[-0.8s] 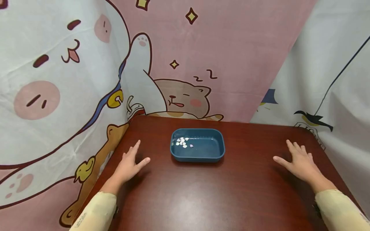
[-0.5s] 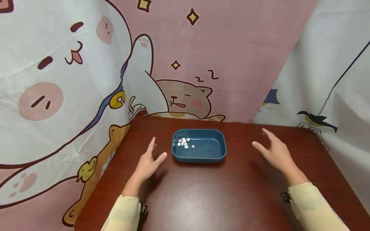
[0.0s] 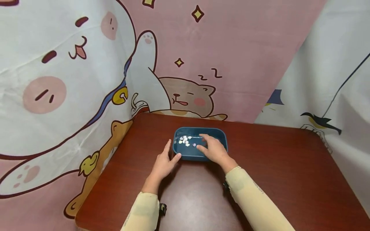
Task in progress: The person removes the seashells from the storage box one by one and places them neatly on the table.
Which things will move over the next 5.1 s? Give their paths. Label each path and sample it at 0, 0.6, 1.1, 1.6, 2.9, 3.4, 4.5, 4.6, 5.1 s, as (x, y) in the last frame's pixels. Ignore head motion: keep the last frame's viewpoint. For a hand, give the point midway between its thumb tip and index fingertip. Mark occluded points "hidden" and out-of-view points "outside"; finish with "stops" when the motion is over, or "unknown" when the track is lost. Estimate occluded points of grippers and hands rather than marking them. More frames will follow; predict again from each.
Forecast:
small lilac seashell: (194, 145) (194, 145) (194, 145) (195, 144) (201, 146) (219, 130) (230, 145) stops
right hand: (203, 141) (198, 143) (196, 146) (197, 145) (205, 148) (223, 131) (235, 146) (235, 147) (236, 124)

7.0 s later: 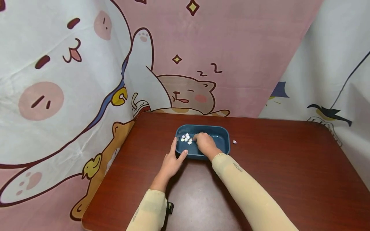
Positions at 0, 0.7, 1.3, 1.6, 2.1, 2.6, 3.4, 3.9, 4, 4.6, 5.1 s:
small white seashell: (194, 139) (198, 141) hidden hidden hidden (204, 142) (245, 138) (241, 142) (240, 141) (238, 142) (237, 141)
right hand: (199, 140) (202, 141) (203, 141) (204, 141) (205, 143) (208, 143) (250, 136) (246, 140) (245, 139) (242, 140) (240, 139)

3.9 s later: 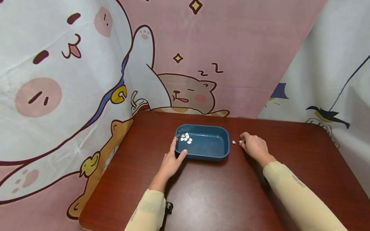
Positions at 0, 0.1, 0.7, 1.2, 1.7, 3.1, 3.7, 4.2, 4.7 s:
right hand: (245, 140) (245, 140) (242, 140) (240, 139) (242, 140) (237, 141) (234, 141) (235, 141) (235, 131)

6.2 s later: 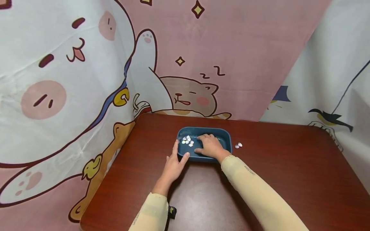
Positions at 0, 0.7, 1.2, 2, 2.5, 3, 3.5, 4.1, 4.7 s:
small white seashell: (191, 145) (186, 147) (192, 150) (194, 150) (193, 151) (194, 152) (194, 152) (197, 153) (205, 149)
right hand: (199, 144) (189, 152) (194, 150) (197, 150) (197, 152) (198, 152) (198, 154) (201, 155) (209, 152)

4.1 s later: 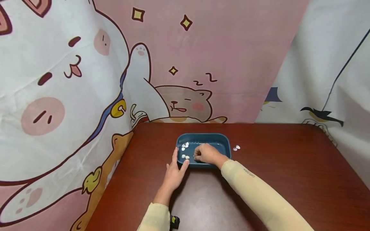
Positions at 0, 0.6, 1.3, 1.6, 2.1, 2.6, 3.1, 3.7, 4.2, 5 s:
small white seashell: (195, 158) (202, 153) (211, 147) (215, 136) (222, 130) (241, 140) (247, 148) (247, 149) hidden hidden
right hand: (199, 159) (206, 156) (215, 151) (219, 140) (227, 132) (246, 143) (253, 151) (251, 149) (246, 147) (240, 148)

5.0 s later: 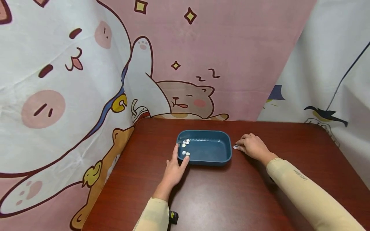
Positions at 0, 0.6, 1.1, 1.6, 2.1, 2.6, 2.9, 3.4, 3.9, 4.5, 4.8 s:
right hand: (241, 146) (247, 147) (245, 147) (251, 145) (249, 145) (250, 144) (241, 128) (198, 146) (201, 157) (189, 151) (186, 150)

